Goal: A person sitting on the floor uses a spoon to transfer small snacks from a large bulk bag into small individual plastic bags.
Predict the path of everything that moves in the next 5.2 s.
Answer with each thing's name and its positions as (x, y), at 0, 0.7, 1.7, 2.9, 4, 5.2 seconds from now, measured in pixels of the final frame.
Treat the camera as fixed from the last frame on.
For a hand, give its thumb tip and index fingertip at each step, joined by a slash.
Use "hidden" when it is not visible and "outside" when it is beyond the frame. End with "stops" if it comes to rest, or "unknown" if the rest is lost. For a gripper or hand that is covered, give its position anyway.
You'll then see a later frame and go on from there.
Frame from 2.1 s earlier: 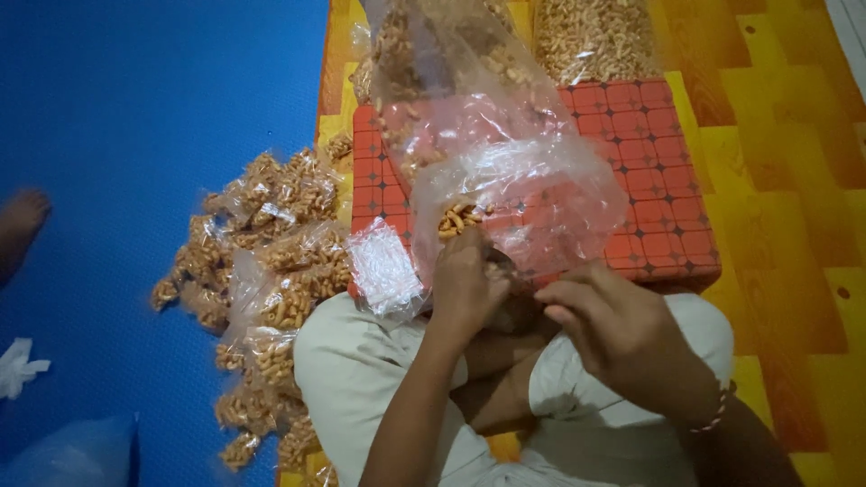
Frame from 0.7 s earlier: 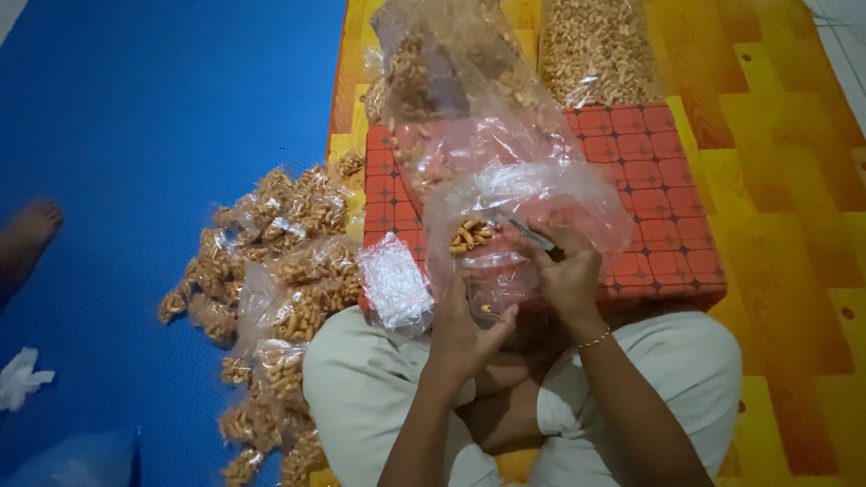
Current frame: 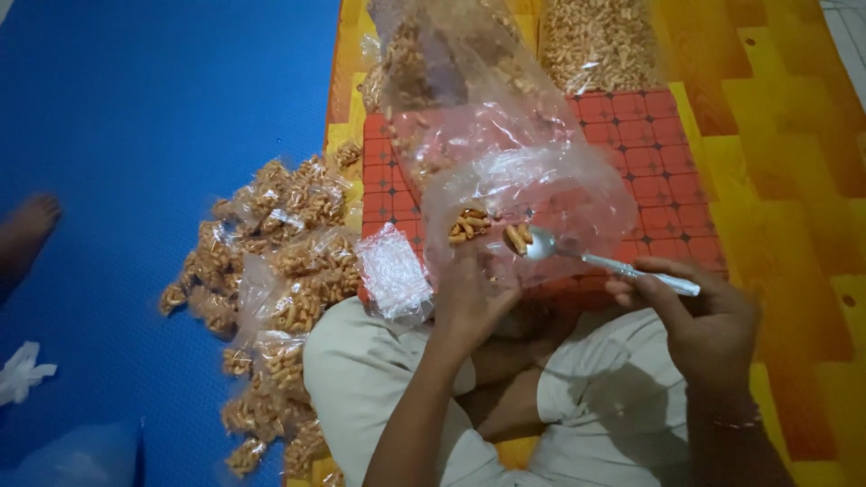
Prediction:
metal spoon: (602, 262) (559, 299) (538, 324) (518, 353) (561, 254) (564, 225)
small clear plastic bag: (497, 279) (512, 291) (504, 308) (519, 324) (509, 291) (491, 297)
left hand: (507, 275)/(488, 261) (520, 297)/(500, 263) (513, 303)/(499, 272) (543, 316)/(519, 302) (544, 299)/(505, 259) (533, 300)/(511, 265)
right hand: (641, 283)/(638, 266) (596, 327)/(581, 305) (562, 352)/(555, 333) (546, 367)/(524, 349) (596, 272)/(595, 268) (549, 232)/(559, 228)

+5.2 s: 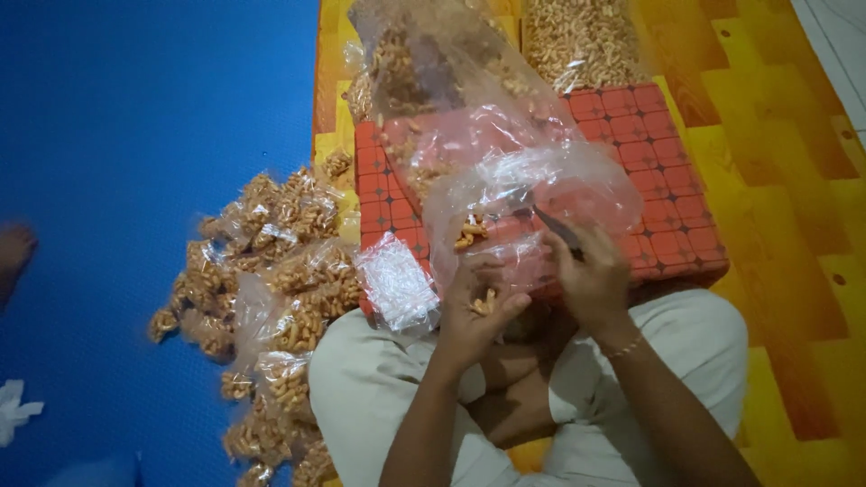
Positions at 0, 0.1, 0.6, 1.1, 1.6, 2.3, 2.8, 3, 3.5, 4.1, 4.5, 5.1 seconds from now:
metal spoon: (552, 225) (535, 230) (545, 248) (614, 269) (547, 313) (524, 248) (528, 256) (533, 256) (582, 249) (563, 320) (549, 335) (529, 230)
small clear plastic bag: (484, 300) (485, 305) (496, 304) (501, 297) (504, 304) (508, 317) (510, 315) (511, 315) (502, 301) stops
left hand: (527, 300)/(502, 267) (536, 300)/(499, 257) (533, 308)/(500, 288) (526, 304)/(502, 282) (526, 312)/(505, 279) (543, 329)/(522, 301) (543, 328)/(523, 303) (545, 331)/(520, 308) (530, 306)/(504, 286) (533, 303)/(502, 282) (540, 306)/(513, 288) (539, 308)/(507, 286)
right hand: (538, 232)/(547, 227) (524, 243)/(535, 237) (575, 262)/(574, 250) (673, 270)/(664, 263) (581, 350)/(566, 330) (533, 257)/(536, 253) (543, 262)/(544, 258) (554, 260)/(557, 256) (628, 255)/(620, 243) (598, 349)/(591, 334) (572, 363)/(566, 347) (532, 240)/(539, 234)

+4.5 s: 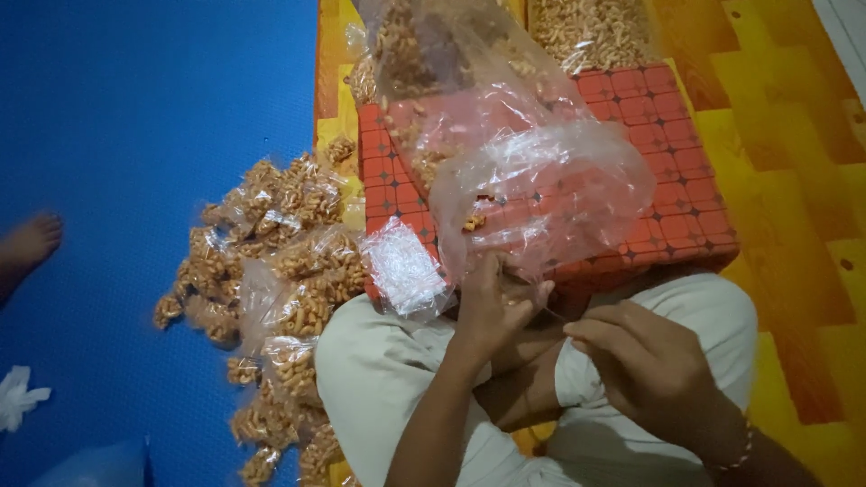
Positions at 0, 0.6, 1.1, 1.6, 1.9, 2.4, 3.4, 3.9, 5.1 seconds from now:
metal spoon: (558, 317) (536, 211) (544, 215) (614, 245) (570, 288) (583, 280) (526, 236) (535, 234) (585, 241)
small clear plastic bag: (518, 292) (514, 288) (513, 287) (502, 283) (511, 284) (460, 293) (450, 282) (460, 287) (494, 287)
left hand: (546, 288)/(519, 270) (544, 291)/(512, 269) (542, 288)/(511, 270) (531, 279)/(505, 257) (537, 286)/(512, 261) (490, 291)/(481, 274) (481, 285)/(457, 268) (496, 296)/(471, 278) (519, 289)/(500, 278)
right hand: (580, 345)/(575, 328) (539, 222)/(546, 216) (575, 223)/(572, 216) (663, 249)/(653, 240) (602, 311)/(595, 292) (605, 296)/(609, 280) (543, 239)/(549, 238) (570, 236)/(562, 234) (617, 258)/(619, 247)

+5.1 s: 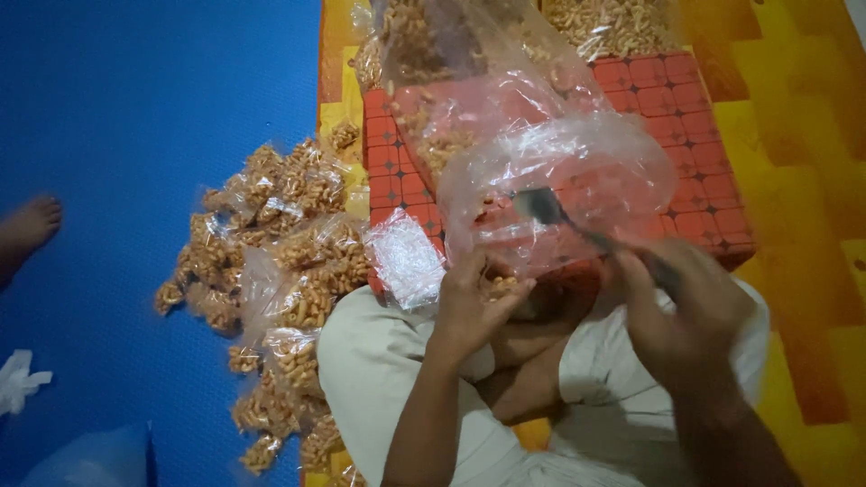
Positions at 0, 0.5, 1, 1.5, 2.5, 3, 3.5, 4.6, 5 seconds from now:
metal spoon: (595, 241) (528, 228) (536, 228) (607, 263) (556, 227) (525, 236) (550, 233) (545, 230) (512, 235)
small clear plastic bag: (499, 285) (495, 293) (489, 287) (498, 287) (472, 290) (480, 292) (477, 293) (506, 282) (534, 299)
left hand: (525, 287)/(506, 277) (525, 301)/(505, 285) (519, 297)/(498, 285) (529, 292)/(509, 259) (503, 290)/(482, 276) (522, 301)/(491, 275) (515, 305)/(484, 277) (528, 306)/(504, 241) (539, 303)/(538, 271)
right hand: (628, 259)/(631, 248) (538, 235)/(539, 231) (548, 234)/(550, 226) (660, 273)/(652, 266) (555, 240)/(565, 235) (526, 249)/(536, 246) (583, 246)/(583, 237) (542, 266)/(551, 244) (539, 282)/(539, 271)

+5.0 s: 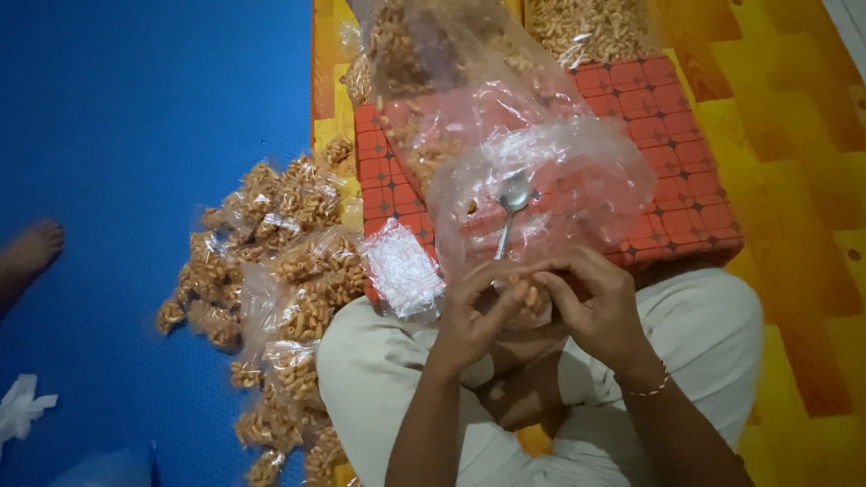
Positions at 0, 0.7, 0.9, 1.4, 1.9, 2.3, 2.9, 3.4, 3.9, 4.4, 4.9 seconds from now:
small clear plastic bag: (525, 298) (538, 299) (540, 303) (534, 319) (511, 340) (268, 398) (241, 411) hidden hidden hidden hidden
small clear plastic bag: hidden hidden hidden hidden hidden hidden (385, 274) (464, 314) (493, 291) (549, 256) (499, 293)
left hand: (530, 301)/(528, 270) (552, 320)/(549, 282) (545, 328)/(540, 295) (534, 306)/(540, 295) (517, 317)/(515, 315) (278, 387)/(279, 373) (254, 409)/(229, 398) (465, 319)/(467, 315) (496, 320)/(491, 309) (377, 312)/(334, 300) (483, 334)/(430, 279)
right hand: (529, 280)/(530, 270) (571, 266)/(561, 270) (578, 267)/(566, 274) (550, 296)/(544, 289) (521, 313)/(517, 315) (433, 347)/(417, 323) (397, 296)/(392, 291) (482, 322)/(480, 307) (518, 296)/(512, 271) (562, 252)/(568, 241) (512, 312)/(515, 285)

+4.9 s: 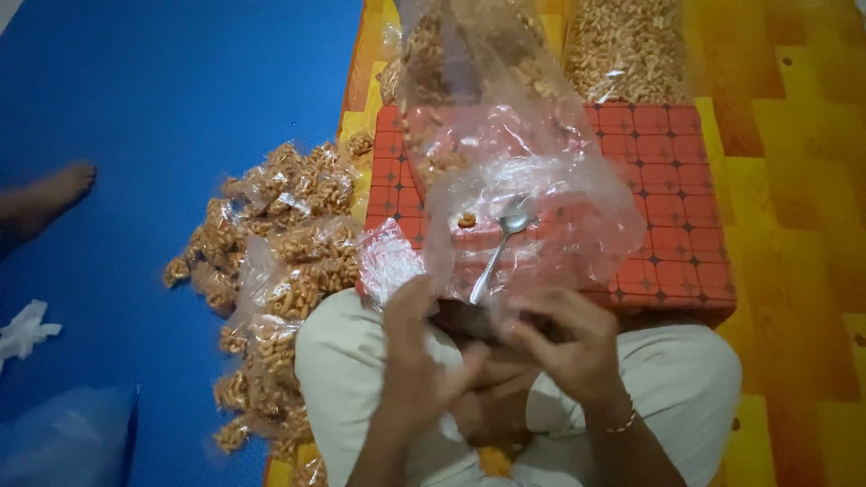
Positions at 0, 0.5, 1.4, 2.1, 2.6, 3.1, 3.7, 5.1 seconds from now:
metal spoon: (498, 252) (507, 240) (520, 213) (549, 241) (558, 249) (529, 242) (524, 238) (576, 226)
small clear plastic bag: (498, 311) (457, 346) (449, 334) (479, 321) (477, 315) (473, 314) (470, 313) (514, 232)
left hand: (475, 348)/(432, 284) (482, 346)/(453, 321) (492, 348)/(454, 324) (520, 336)/(484, 290) (524, 332)/(480, 295) (520, 327)/(474, 295) (512, 327)/(467, 290) (549, 234)/(516, 201)
right hand: (508, 332)/(515, 306) (478, 272)/(495, 254) (536, 225)/(533, 209) (563, 253)/(569, 241) (574, 258)/(581, 251) (542, 256)/(550, 249) (539, 247)/(542, 238) (597, 248)/(584, 221)

